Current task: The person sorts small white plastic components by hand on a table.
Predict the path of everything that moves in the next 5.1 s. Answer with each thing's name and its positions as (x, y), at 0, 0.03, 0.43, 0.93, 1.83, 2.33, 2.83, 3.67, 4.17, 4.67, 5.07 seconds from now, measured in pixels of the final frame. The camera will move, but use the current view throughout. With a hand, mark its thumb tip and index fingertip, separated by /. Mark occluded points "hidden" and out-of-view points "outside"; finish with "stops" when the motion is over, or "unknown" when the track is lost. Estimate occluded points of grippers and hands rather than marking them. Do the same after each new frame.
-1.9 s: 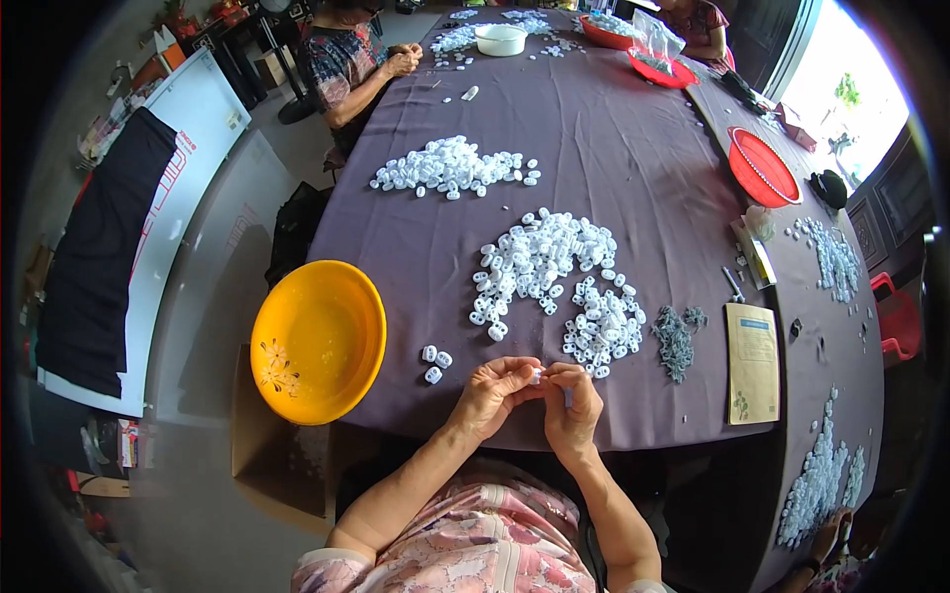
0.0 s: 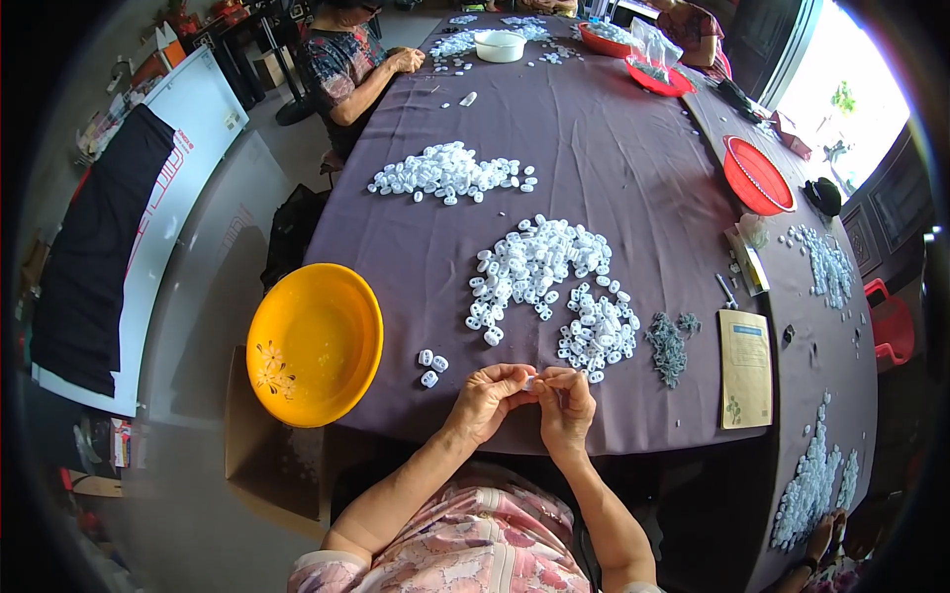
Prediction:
right hand: (538, 383)/(549, 386) (538, 383)/(549, 386) (542, 384)/(547, 388) (538, 385)/(544, 389) (537, 385)/(547, 388) (541, 381)/(553, 382) (627, 358)/(633, 361) (801, 348)/(800, 344) (800, 341)/(796, 337) (794, 344)/(791, 345) (791, 353)/(790, 347)

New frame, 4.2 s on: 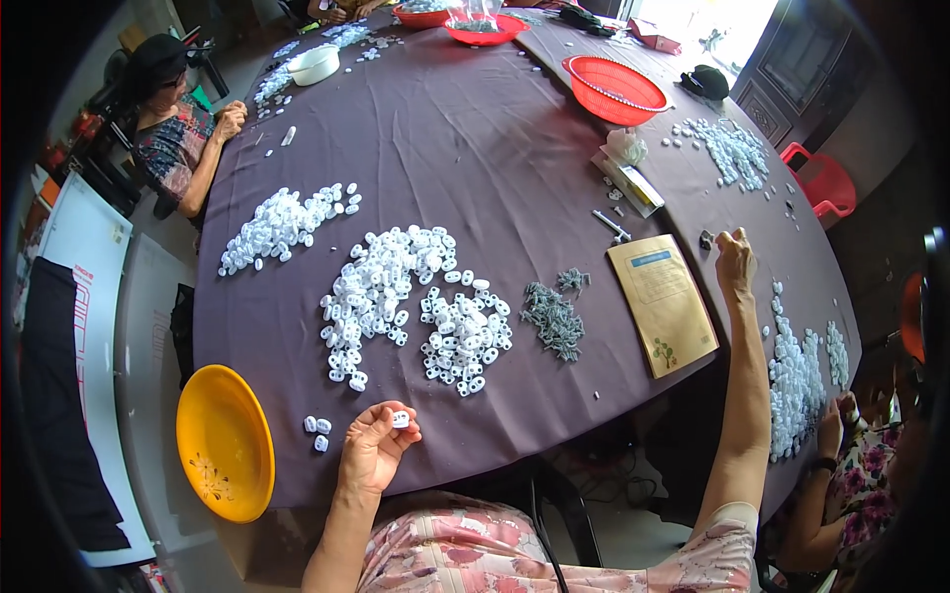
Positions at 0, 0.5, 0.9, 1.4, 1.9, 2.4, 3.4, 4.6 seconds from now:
small white oval plastic component: hidden (400, 419) (406, 419) (416, 417) (465, 382) (513, 347) hidden hidden
right hand: (724, 243)/(718, 241) (719, 249)/(715, 251) (718, 258)/(716, 252) (591, 310)/(585, 293) (429, 435)/(419, 406) (512, 345)/(507, 341) (554, 235)/(551, 221) (514, 133)/(516, 104)

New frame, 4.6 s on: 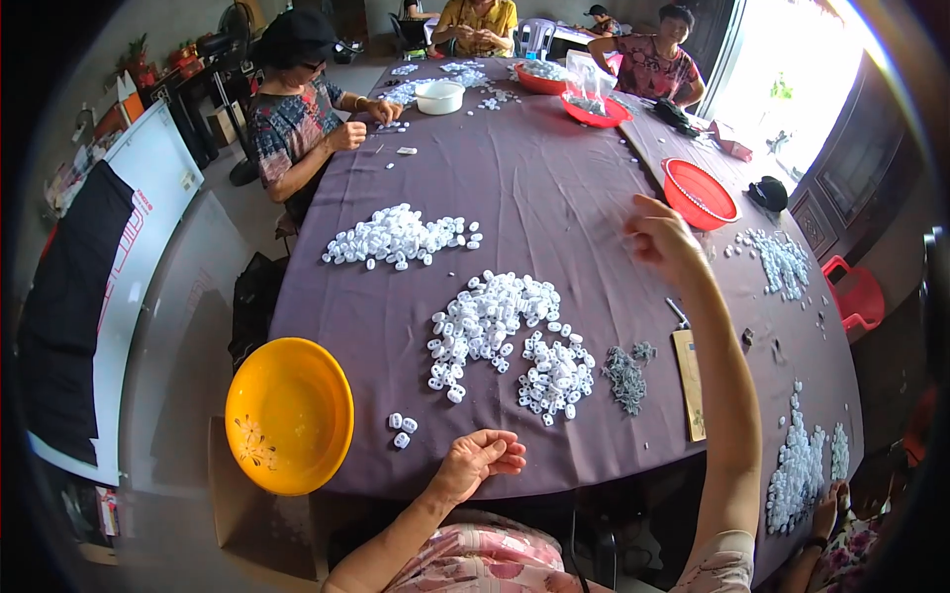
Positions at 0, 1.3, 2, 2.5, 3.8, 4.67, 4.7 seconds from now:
right hand: (634, 224)/(635, 198) (578, 329)/(585, 299) (573, 367)/(573, 367) (584, 409)/(589, 404) (553, 427)/(560, 421) (617, 294)/(619, 270) (616, 304)/(616, 283)

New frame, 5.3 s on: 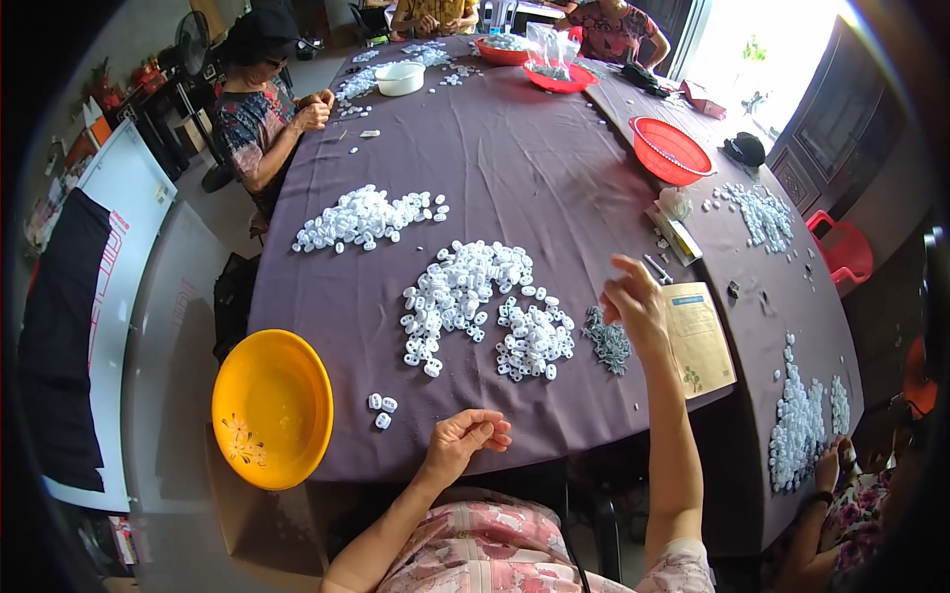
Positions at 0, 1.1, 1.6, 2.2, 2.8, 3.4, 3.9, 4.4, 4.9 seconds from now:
right hand: (612, 283)/(611, 266) (552, 372)/(554, 368) (597, 357)/(599, 352) (544, 431)/(544, 410) (578, 171)/(592, 138) (588, 357)/(591, 355) (576, 394)/(580, 391) (582, 396)/(588, 395) (586, 400)/(589, 397)

